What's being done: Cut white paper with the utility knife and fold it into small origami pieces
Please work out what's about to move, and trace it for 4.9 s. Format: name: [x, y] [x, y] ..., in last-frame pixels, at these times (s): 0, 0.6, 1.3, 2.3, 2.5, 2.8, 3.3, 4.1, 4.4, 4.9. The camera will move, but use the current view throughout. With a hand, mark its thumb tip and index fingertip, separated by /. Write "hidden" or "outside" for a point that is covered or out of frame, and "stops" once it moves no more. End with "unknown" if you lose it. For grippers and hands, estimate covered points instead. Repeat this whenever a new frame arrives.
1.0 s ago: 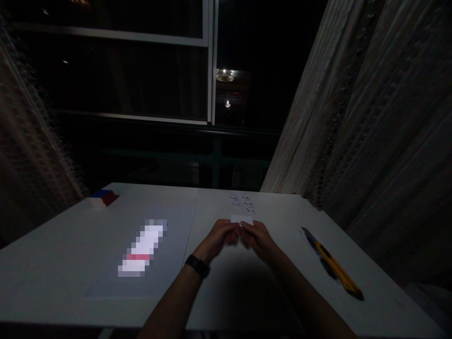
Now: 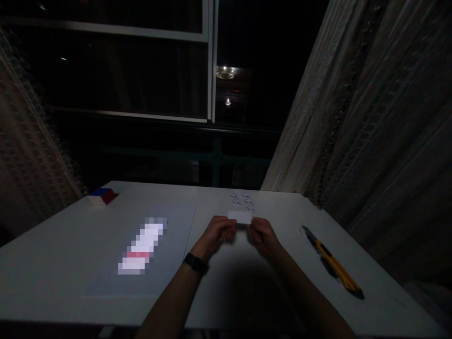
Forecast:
small folded white paper: [240, 217] [237, 217] [239, 217] [241, 225] [241, 225] [239, 225] [239, 225] [242, 226] [244, 231] [245, 231]
left hand: [236, 221]/[234, 230] [238, 218]/[236, 223] [234, 213]/[233, 210] [235, 231]/[240, 218] [232, 233]/[240, 225] [238, 223]/[240, 221] [238, 220]/[239, 217] [236, 221]/[233, 220] [237, 222]/[235, 228] [236, 225]/[235, 231]
right hand: [251, 219]/[253, 229] [245, 219]/[245, 216] [248, 219]/[244, 214] [253, 213]/[251, 223] [251, 214]/[248, 221] [246, 218]/[245, 219] [247, 219]/[247, 216] [248, 222]/[252, 224] [247, 231]/[242, 227] [250, 231]/[242, 227]

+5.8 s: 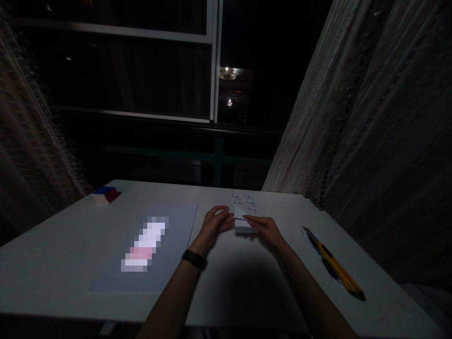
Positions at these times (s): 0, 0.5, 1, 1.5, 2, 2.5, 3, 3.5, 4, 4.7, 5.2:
small folded white paper: [243, 221] [237, 220] [237, 225] [240, 230] [243, 233] stops
left hand: [231, 211]/[230, 208] [236, 216]/[231, 218] [238, 218]/[236, 213] [239, 221]/[239, 213] [241, 222]/[245, 217] [239, 228]/[243, 216] [243, 221]/[245, 217] [245, 223]/[247, 218] stops
right hand: [249, 224]/[242, 218] [244, 223]/[240, 214] [237, 230]/[235, 227] [242, 223]/[239, 221] [245, 219]/[244, 223] [248, 216]/[249, 221] [247, 218]/[248, 227] [249, 218]/[248, 226] [249, 217]/[250, 221] stops

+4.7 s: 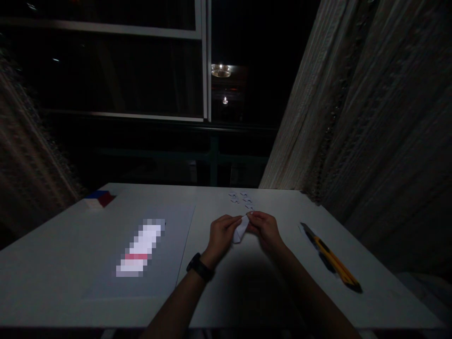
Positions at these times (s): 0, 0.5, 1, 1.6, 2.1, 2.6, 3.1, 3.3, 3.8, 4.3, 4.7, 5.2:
small folded white paper: [241, 229] [241, 230] [241, 229] [241, 229] [236, 231] [238, 232] [240, 231] [240, 231] [238, 230] [235, 228] [234, 233] [227, 236]
left hand: [240, 221]/[244, 220] [239, 222]/[244, 220] [239, 222]/[243, 220] [239, 222]/[244, 220] [236, 219]/[236, 216] [237, 220]/[239, 217] [240, 222]/[243, 220] [239, 223]/[244, 219] [236, 220]/[239, 217] [231, 218]/[232, 214] [237, 218]/[236, 217] [233, 217]/[229, 222]
right hand: [248, 215]/[249, 216] [248, 216]/[248, 217] [249, 217]/[249, 217] [249, 214]/[248, 217] [240, 221]/[242, 227] [243, 220]/[245, 225] [247, 216]/[250, 223] [249, 216]/[250, 219] [243, 218]/[243, 222] [235, 222]/[238, 231] [235, 228]/[241, 237] [231, 234]/[237, 242]

